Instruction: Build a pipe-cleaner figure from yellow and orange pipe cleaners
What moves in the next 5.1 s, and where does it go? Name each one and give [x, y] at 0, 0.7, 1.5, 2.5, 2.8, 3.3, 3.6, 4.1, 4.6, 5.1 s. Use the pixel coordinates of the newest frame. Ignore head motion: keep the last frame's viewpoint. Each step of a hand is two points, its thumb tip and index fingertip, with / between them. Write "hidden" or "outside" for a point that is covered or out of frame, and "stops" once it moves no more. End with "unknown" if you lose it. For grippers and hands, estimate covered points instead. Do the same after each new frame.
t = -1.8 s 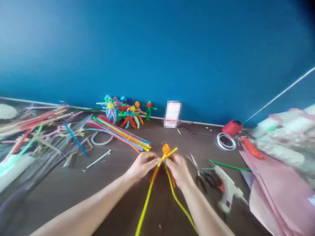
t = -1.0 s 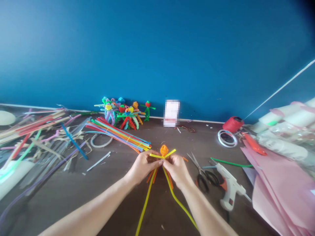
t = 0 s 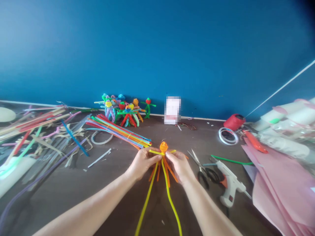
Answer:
yellow and orange pipe-cleaner figure: [162, 158] [163, 159] [164, 164] [161, 168] [161, 170] [157, 165] [156, 162] [160, 168] [159, 168] [162, 171]
left hand: [162, 155]/[161, 153] [162, 157]/[159, 149] [146, 178]/[154, 168] [157, 179]/[171, 141] [158, 170]/[163, 164] [156, 167]/[156, 165] [155, 163]/[157, 161] [159, 171]/[162, 171] [155, 173]/[157, 175] [156, 173]/[156, 174]
right hand: [165, 152]/[160, 153] [163, 155]/[160, 156] [162, 161]/[161, 163] [163, 164]/[166, 170] [160, 168]/[158, 170] [187, 156]/[183, 152] [181, 171]/[178, 170] [169, 177]/[165, 177] [166, 173]/[162, 178] [163, 169]/[163, 172]

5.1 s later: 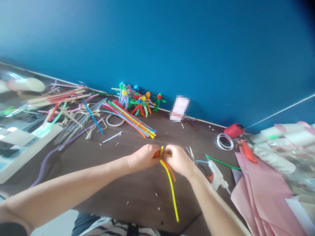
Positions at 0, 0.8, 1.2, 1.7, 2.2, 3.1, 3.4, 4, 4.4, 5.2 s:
yellow and orange pipe-cleaner figure: [163, 157] [160, 152] [159, 154] [160, 160] [157, 154] [161, 161] [158, 153] [160, 158] [160, 156] [161, 159]
left hand: [158, 158]/[157, 158] [160, 151]/[159, 152] [157, 154]/[154, 157] [158, 162]/[157, 162] [159, 153]/[160, 153] [157, 162]/[157, 163] [159, 154]/[159, 153] [156, 157]/[159, 158] [162, 158]/[159, 157] [158, 157]/[159, 159]
right hand: [164, 156]/[164, 158] [162, 156]/[158, 156] [165, 158]/[161, 160] [161, 160]/[166, 160] [161, 156]/[158, 161] [162, 157]/[165, 156] [161, 155]/[164, 159] [167, 156]/[165, 158] [164, 155]/[165, 160] [167, 162]/[165, 165]

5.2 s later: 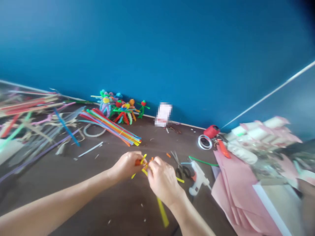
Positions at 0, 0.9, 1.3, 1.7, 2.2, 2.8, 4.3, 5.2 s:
yellow and orange pipe-cleaner figure: [146, 166] [144, 153] [143, 155] [142, 157] [143, 161] [142, 160] [142, 157] [140, 150]
left hand: [143, 164]/[144, 167] [146, 152]/[145, 153] [146, 153]/[145, 154] [142, 158]/[143, 159] [146, 163]/[145, 162] [141, 160]/[144, 161] [146, 157]/[146, 157] [144, 149]/[143, 149]
right hand: [151, 168]/[150, 171] [147, 161]/[142, 162] [151, 163]/[144, 162] [153, 164]/[152, 170] [150, 161]/[149, 166] [151, 170]/[148, 173] [144, 167]/[144, 173] [157, 155]/[153, 164]

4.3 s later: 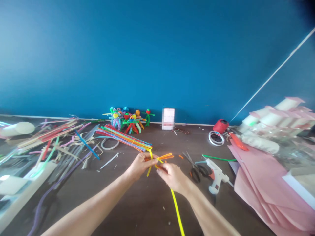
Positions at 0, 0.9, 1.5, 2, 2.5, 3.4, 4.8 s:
yellow and orange pipe-cleaner figure: [155, 161] [153, 155] [155, 159] [157, 163] [157, 168] [156, 162] [154, 160]
left hand: [159, 160]/[159, 161] [156, 153]/[155, 154] [159, 157]/[160, 158] [158, 163]/[158, 168] [159, 169]/[161, 168] [157, 162]/[159, 164] [158, 157]/[157, 159]
right hand: [159, 170]/[159, 176] [168, 157]/[167, 167] [164, 162]/[161, 161] [166, 162]/[164, 166] [165, 163]/[164, 164] [167, 162]/[162, 157] [166, 159]/[163, 152]

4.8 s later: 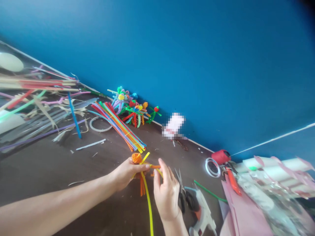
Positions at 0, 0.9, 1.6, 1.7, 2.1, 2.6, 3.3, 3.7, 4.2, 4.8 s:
left hand: [151, 166]/[148, 167] [151, 162]/[147, 163] [152, 172]/[150, 175] [152, 175]/[150, 176] [150, 167]/[148, 171] [149, 162]/[146, 164] [149, 169]/[147, 169] [148, 162]/[147, 163] [149, 164]/[146, 165] [150, 166]/[146, 166]
right hand: [159, 171]/[159, 161] [150, 174]/[147, 168] [160, 170]/[156, 170] [158, 171]/[155, 172] [150, 170]/[147, 177] [148, 178]/[146, 186] [153, 171]/[154, 176] [145, 175]/[144, 187] [157, 173]/[153, 177] [153, 174]/[149, 179]

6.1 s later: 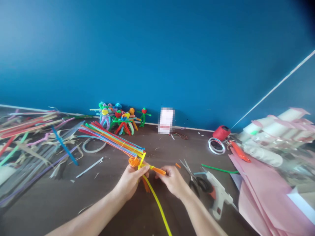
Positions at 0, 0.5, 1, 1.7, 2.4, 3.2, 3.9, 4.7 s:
yellow and orange pipe-cleaner figure: [143, 167] [143, 165] [147, 172] [145, 170] [144, 169] [146, 175] [145, 170] [141, 168]
left hand: [149, 167]/[147, 168] [148, 164]/[146, 167] [153, 172]/[150, 172] [153, 172]/[148, 168] [152, 170]/[147, 168] [155, 178]/[150, 175] [153, 172]/[149, 171] [148, 165]/[145, 166]
right hand: [156, 173]/[155, 180] [149, 182]/[150, 192] [163, 165]/[163, 171] [159, 167]/[165, 178] [168, 161]/[169, 153] [165, 164]/[162, 168] [160, 169]/[154, 166] [153, 180]/[146, 177]

